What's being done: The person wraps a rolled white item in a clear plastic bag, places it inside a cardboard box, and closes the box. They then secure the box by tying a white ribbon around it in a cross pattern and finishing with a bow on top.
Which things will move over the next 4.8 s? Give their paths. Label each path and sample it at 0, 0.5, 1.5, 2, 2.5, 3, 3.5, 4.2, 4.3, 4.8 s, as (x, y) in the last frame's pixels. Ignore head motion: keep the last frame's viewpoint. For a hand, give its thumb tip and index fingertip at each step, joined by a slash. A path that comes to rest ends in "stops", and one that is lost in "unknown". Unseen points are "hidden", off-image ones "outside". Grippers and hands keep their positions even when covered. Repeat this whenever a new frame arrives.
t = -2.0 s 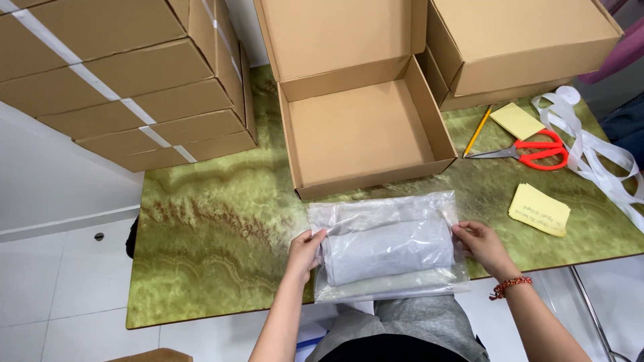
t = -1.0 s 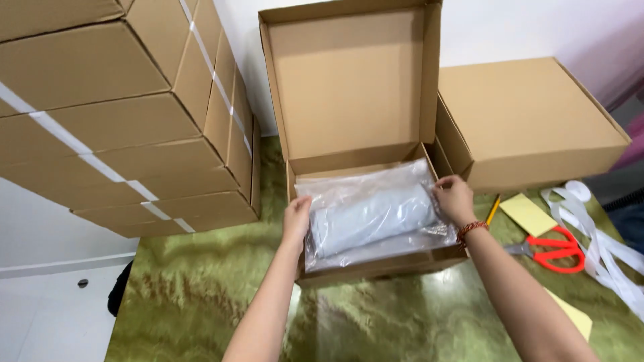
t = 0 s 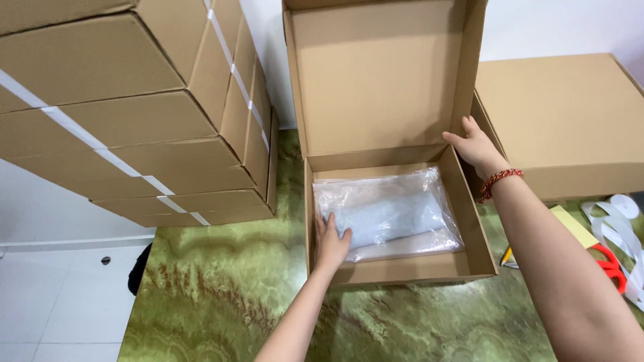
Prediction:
brown cardboard box with hinged lid: (390, 181) (391, 181) (394, 222) (396, 219) (400, 194) (407, 193) (407, 195) (407, 194) (407, 191) (407, 209)
left hand: (350, 229)/(332, 212) (332, 213)/(319, 201) (293, 268)/(298, 258) (281, 266)/(285, 250) (260, 206)/(276, 178) (238, 186)/(266, 163) (243, 185)/(250, 171) (268, 194)/(263, 167) (285, 199)/(259, 167) (278, 214)/(272, 193)
right hand: (444, 134)/(465, 120) (458, 153)/(472, 142) (504, 282)/(496, 275) (499, 281)/(496, 244) (559, 205)/(518, 182) (600, 173)/(552, 159) (599, 179)/(549, 162) (557, 182)/(549, 158) (528, 189)/(555, 153) (513, 216)/(520, 192)

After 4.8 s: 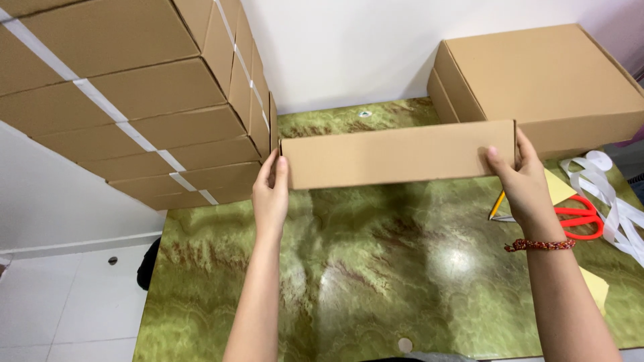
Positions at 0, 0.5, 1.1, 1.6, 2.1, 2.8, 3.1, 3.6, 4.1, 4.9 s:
brown cardboard box with hinged lid: (397, 156) (379, 205) (378, 207) (387, 223) stops
long white ribbon: (609, 201) (609, 201) (609, 201) (609, 201) (609, 201) outside outside (592, 314) outside outside
left hand: (283, 161)/(277, 150) (304, 225)/(299, 233) (315, 241)/(297, 242) (368, 258)/(356, 237) (533, 243)/(527, 223) (569, 245)/(563, 238) (608, 243)/(605, 226) (463, 264)/(486, 260) (428, 313)/(431, 311) outside/(398, 351)
right hand: (488, 148)/(495, 130) (469, 209)/(467, 217) (461, 222)/(467, 225) (474, 237)/(478, 233) (620, 220)/(631, 213) (594, 172)/(594, 174) outside/(637, 163) (508, 340)/(499, 328) (498, 300)/(491, 302) (495, 279)/(497, 275)

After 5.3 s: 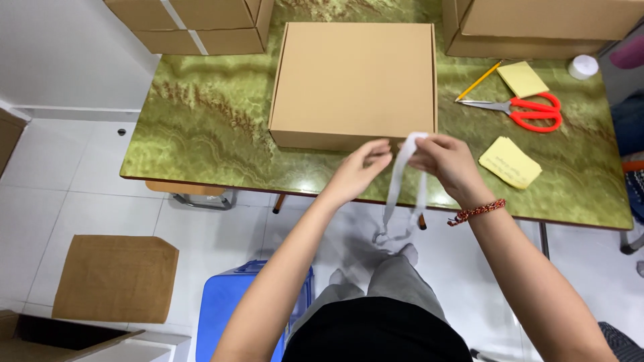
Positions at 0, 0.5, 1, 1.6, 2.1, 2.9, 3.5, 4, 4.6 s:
long white ribbon: (404, 161) (383, 148) (343, 126) (318, 127) (297, 131) (328, 136) (344, 145) (358, 99) (358, 86)
left hand: (389, 156)/(389, 143) (354, 142)/(354, 140) (296, 186)/(290, 187) (316, 118)/(323, 132) (300, 138)/(308, 140) (322, 131)/(328, 126) (295, 145)/(292, 147) (280, 97)/(273, 105) (272, 72)/(267, 79)
right hand: (413, 139)/(413, 143) (385, 131)/(373, 124) (382, 97)/(362, 93) (308, 122)/(296, 116) (304, 125)/(291, 125) (339, 107)/(321, 115) (395, 143)/(401, 149) (440, 101)/(446, 110) (448, 99)/(445, 102)

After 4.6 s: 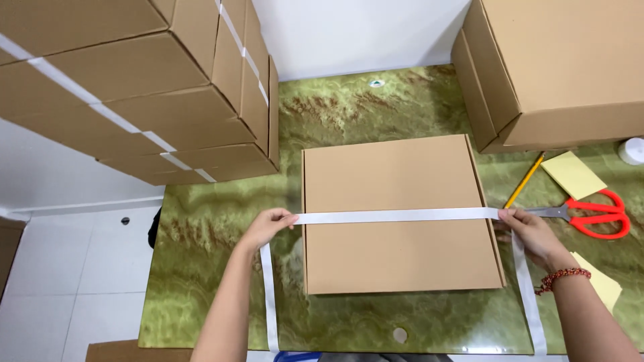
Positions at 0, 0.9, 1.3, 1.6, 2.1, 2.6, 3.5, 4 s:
brown cardboard box with hinged lid: (395, 214) (393, 220) (407, 228) (420, 214) (421, 196) (402, 163) (404, 158) (404, 158)
long white ribbon: (396, 215) (393, 218) (396, 194) (394, 172) (301, 266) (316, 248) (360, 214) (383, 204)
left hand: (297, 216)/(292, 225) (301, 228)/(304, 230) (290, 236)/(298, 238) (288, 235)/(298, 240) (284, 228)/(293, 226) (286, 199)/(293, 197) (359, 199)/(353, 204) (382, 197)/(375, 201)
right hand: (499, 212)/(494, 213) (482, 221)/(477, 219) (493, 218)/(487, 214) (513, 216)/(511, 211) (515, 200)/(516, 193) (508, 181)/(497, 188) (407, 195)/(411, 204) (382, 196)/(390, 200)

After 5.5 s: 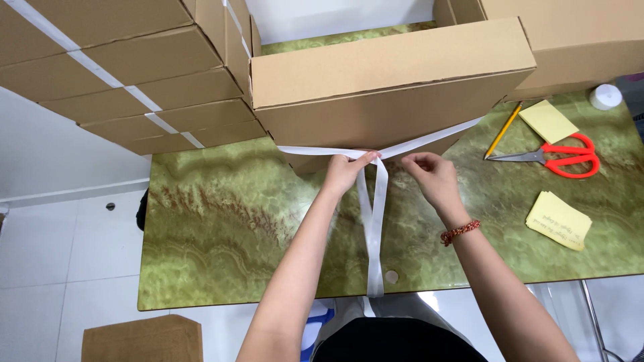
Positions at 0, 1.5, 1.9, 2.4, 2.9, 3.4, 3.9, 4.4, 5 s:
long white ribbon: (375, 158) (370, 159) (372, 158) (369, 158) (379, 156) (373, 154) (378, 145) stops
left hand: (384, 153)/(376, 155) (354, 171)/(363, 171) (350, 177)/(367, 171) (353, 182)/(352, 175) (403, 163)/(399, 146) (406, 47)/(394, 48) (381, 38)/(370, 33) (384, 37)/(377, 36) (384, 51)/(340, 31)
right hand: (396, 164)/(400, 159) (379, 160)/(381, 162) (384, 155)/(387, 157) (378, 160)/(377, 162) (370, 164)/(366, 163) (373, 172)/(369, 175) (377, 168)/(372, 172) (376, 167)/(372, 169) (374, 165)/(369, 165)

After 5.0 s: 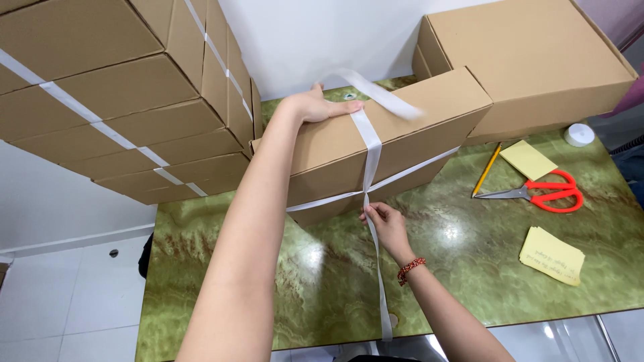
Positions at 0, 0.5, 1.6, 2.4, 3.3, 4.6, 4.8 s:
brown cardboard box with hinged lid: (370, 144) (368, 143) (370, 141) (377, 140) (370, 137) (327, 183) (314, 198)
long white ribbon: (365, 191) (364, 190) (365, 187) (379, 181) (369, 178) (311, 214) (291, 246)
left hand: (361, 110)/(324, 93) (361, 104)/(352, 104) (357, 101)/(347, 106) (396, 139)/(361, 108) (378, 147)/(357, 95) (230, 159)/(240, 114) (206, 197)/(224, 139)
right hand: (365, 208)/(360, 208) (366, 203)/(363, 207) (383, 190)/(381, 192) (394, 183)/(393, 185) (365, 205)/(365, 203) (360, 227)/(355, 216) (353, 225)/(346, 215)

